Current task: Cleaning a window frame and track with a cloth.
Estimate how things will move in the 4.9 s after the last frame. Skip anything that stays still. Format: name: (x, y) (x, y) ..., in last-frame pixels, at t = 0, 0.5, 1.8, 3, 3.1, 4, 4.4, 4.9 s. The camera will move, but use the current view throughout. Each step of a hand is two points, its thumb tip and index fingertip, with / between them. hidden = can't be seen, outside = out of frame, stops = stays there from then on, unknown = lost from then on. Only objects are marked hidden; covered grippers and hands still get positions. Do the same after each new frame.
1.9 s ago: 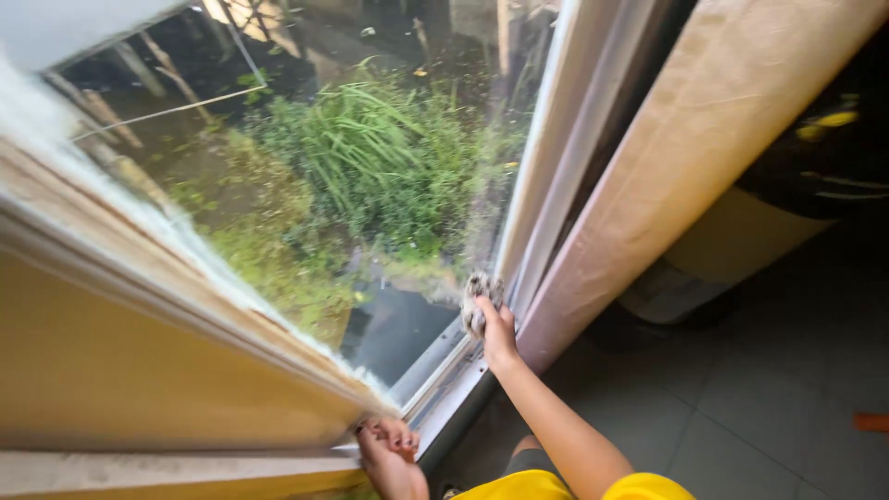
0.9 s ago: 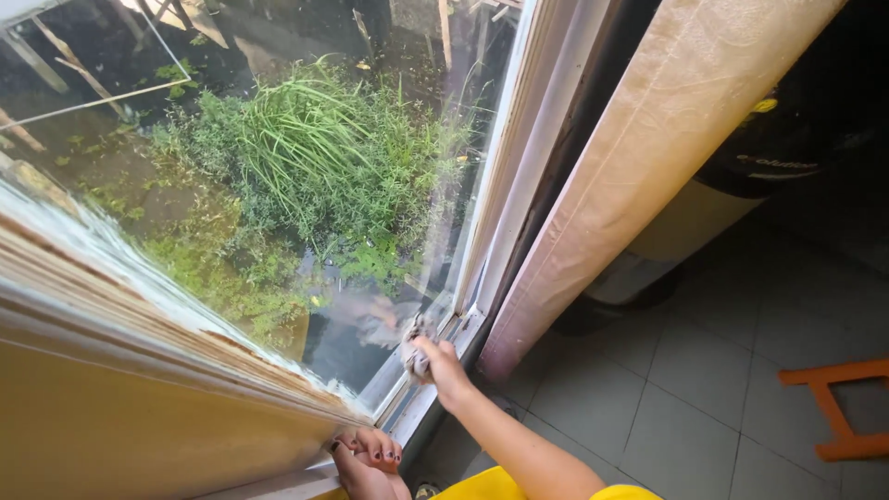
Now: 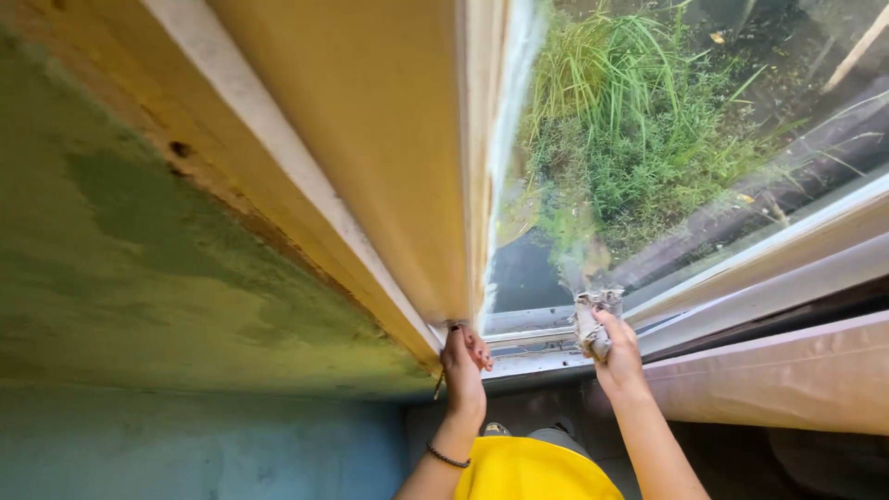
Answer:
gray cleaning cloth: (596, 321) (691, 321) (654, 320) (520, 314) (560, 312) (506, 334) (534, 323) (700, 315)
left hand: (454, 326)/(469, 348) (448, 332)/(459, 345) (439, 336)/(450, 348) (446, 320)/(450, 335) (448, 322)/(450, 345) (435, 326)/(442, 344) stops
right hand: (598, 312)/(590, 313) (703, 318)/(693, 314) (661, 317)/(660, 305) (518, 316)/(529, 301) (557, 314)/(570, 300) (509, 335)/(516, 325) (535, 323)/(542, 310) (715, 311)/(715, 301)

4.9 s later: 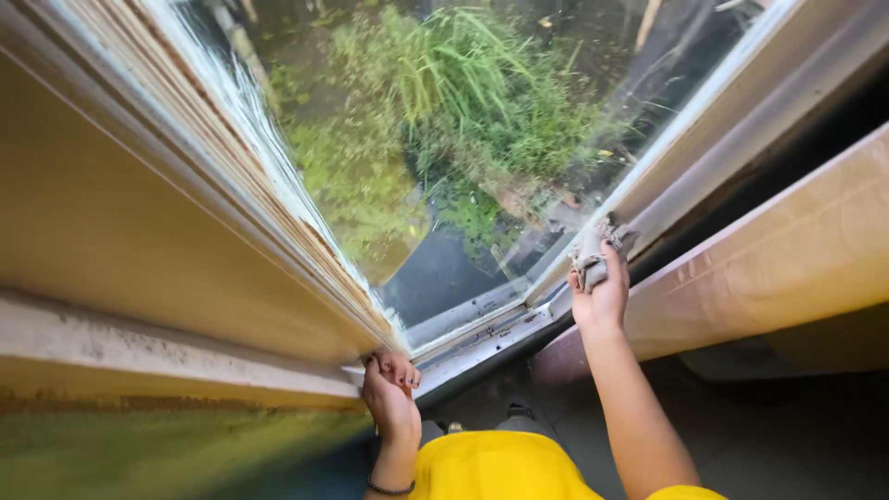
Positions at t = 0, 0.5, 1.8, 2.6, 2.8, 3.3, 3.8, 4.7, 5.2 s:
gray cleaning cloth: (600, 251) (534, 300) (565, 276) (470, 310) (441, 326) (562, 280) (445, 331) (565, 269) (528, 321)
left hand: (373, 354)/(388, 370) (393, 359)/(411, 366) (386, 364)/(404, 377) (390, 353)/(405, 370) (387, 356)/(400, 373) (387, 361)/(399, 374) (390, 349)/(407, 362) (395, 347)/(415, 354) (388, 360)/(409, 369)
right hand: (610, 244)/(607, 236) (537, 283)/(527, 292) (570, 260)/(559, 257) (466, 308)/(468, 297) (438, 328)/(438, 317) (569, 275)/(565, 266) (444, 329)/(437, 325) (570, 258)/(559, 259) (525, 309)/(519, 314)

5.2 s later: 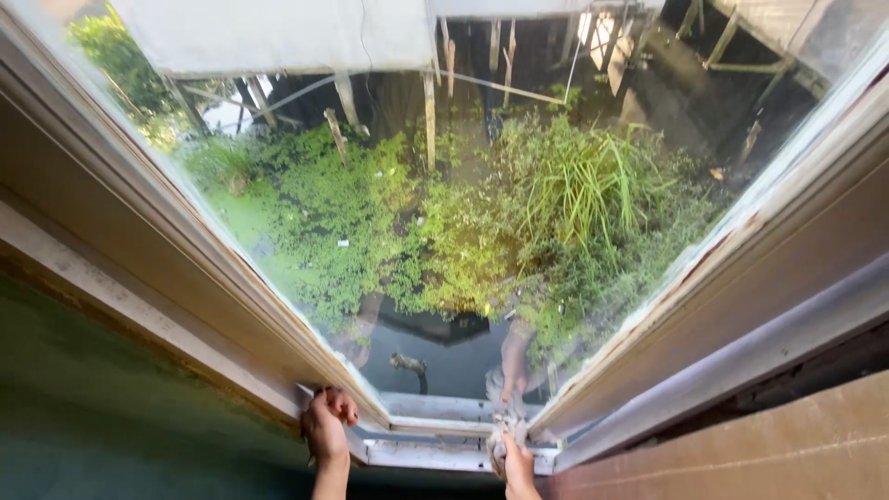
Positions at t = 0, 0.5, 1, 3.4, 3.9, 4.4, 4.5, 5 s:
gray cleaning cloth: (504, 443) (511, 403) (463, 378) (491, 453) (483, 426) (412, 404) (417, 407) (462, 430)
right hand: (507, 429)/(502, 430) (523, 396)/(516, 388) (473, 382)/(472, 369) (498, 432)/(490, 434) (489, 424)/(485, 419) (414, 402)/(413, 397) (420, 402)/(418, 398) (470, 418)/(464, 423)

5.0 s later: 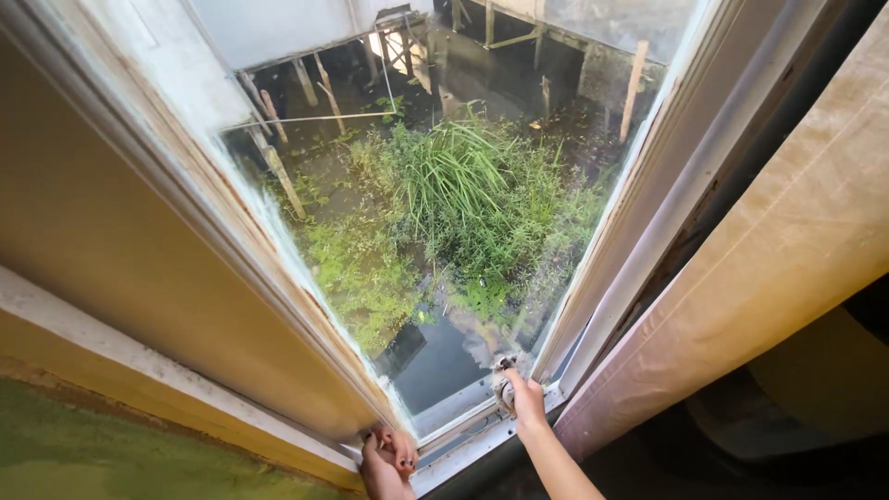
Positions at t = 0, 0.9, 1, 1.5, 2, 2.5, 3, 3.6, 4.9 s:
gray cleaning cloth: (507, 386) (528, 366) (533, 371) (539, 332) (531, 359) (525, 350) (468, 374) (432, 395) (450, 378)
left hand: (370, 433)/(386, 441) (392, 433)/(412, 432) (392, 430)/(413, 429) (393, 433)/(413, 429) (387, 428)/(407, 430) (374, 429)/(391, 434) (360, 437)/(380, 443) (367, 433)/(383, 440) (370, 444)/(381, 457)
right hand: (507, 372)/(504, 380) (529, 354)/(521, 357) (529, 356)/(522, 364) (542, 316)/(529, 320) (530, 347)/(524, 350) (530, 341)/(522, 346) (470, 368)/(463, 365) (437, 385)/(432, 387) (448, 375)/(440, 375)

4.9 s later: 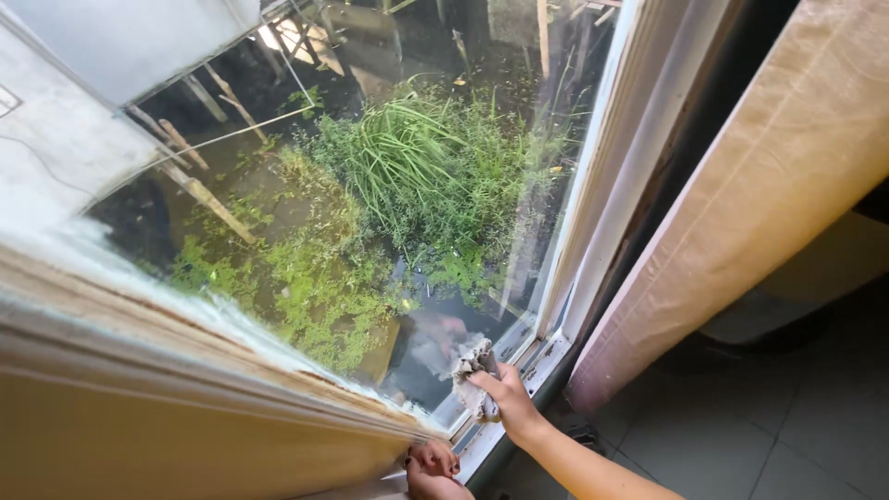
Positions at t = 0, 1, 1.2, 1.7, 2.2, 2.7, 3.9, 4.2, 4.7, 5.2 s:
gray cleaning cloth: (476, 378) (551, 364) (550, 356) (533, 340) (535, 347) (534, 344) (545, 337) (515, 379) (564, 309) (595, 259)
left hand: (412, 461)/(427, 470) (433, 467)/(455, 468) (430, 465)/(450, 465) (434, 458)/(458, 455) (431, 461)/(455, 459) (422, 465)/(449, 463) (424, 468)/(451, 464) (425, 468)/(452, 465) (430, 462)/(454, 461) (424, 448)/(446, 454)
right hand: (474, 376)/(465, 377) (543, 355)/(540, 363) (542, 346)/(538, 355) (530, 327)/(515, 339) (530, 338)/(519, 343) (535, 330)/(525, 337) (544, 323)/(534, 332) (514, 357)/(501, 376) (560, 291)/(546, 302) (608, 256)/(599, 248)

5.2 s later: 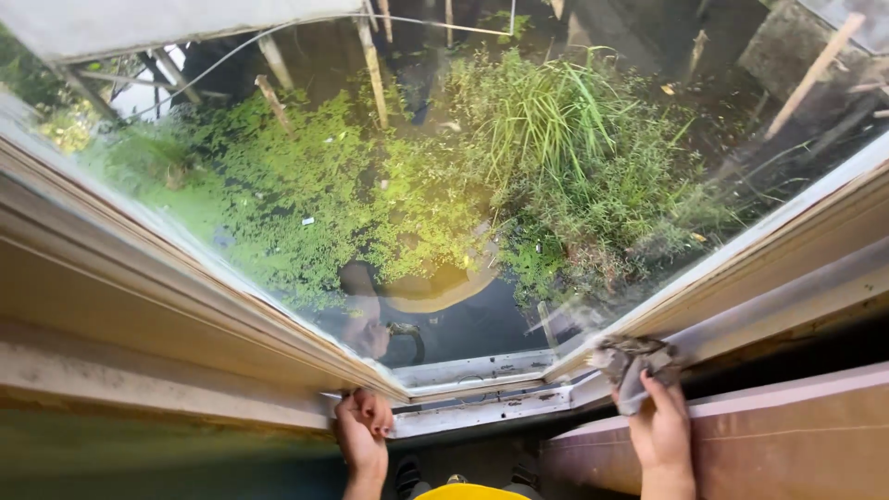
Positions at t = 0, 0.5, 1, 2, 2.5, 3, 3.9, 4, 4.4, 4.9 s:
gray cleaning cloth: (635, 368) (544, 383) (444, 450) (439, 424) (609, 382) (508, 368) (465, 390) (482, 393) (576, 386) (455, 387)
left hand: (353, 395)/(366, 415) (389, 414)/(400, 432) (437, 449)/(430, 436) (432, 430)/(430, 408) (379, 408)/(394, 403) (352, 393)/(376, 403) (348, 389)/(371, 403) (351, 390)/(373, 403) stops
right hand: (650, 378)/(648, 362) (549, 392)/(557, 379) (445, 453)/(460, 434) (432, 440)/(440, 413) (600, 398)/(621, 371) (516, 372)/(504, 377) (466, 388)/(462, 386) (483, 388)/(481, 385) (578, 384)/(575, 382) (470, 382)/(456, 383)

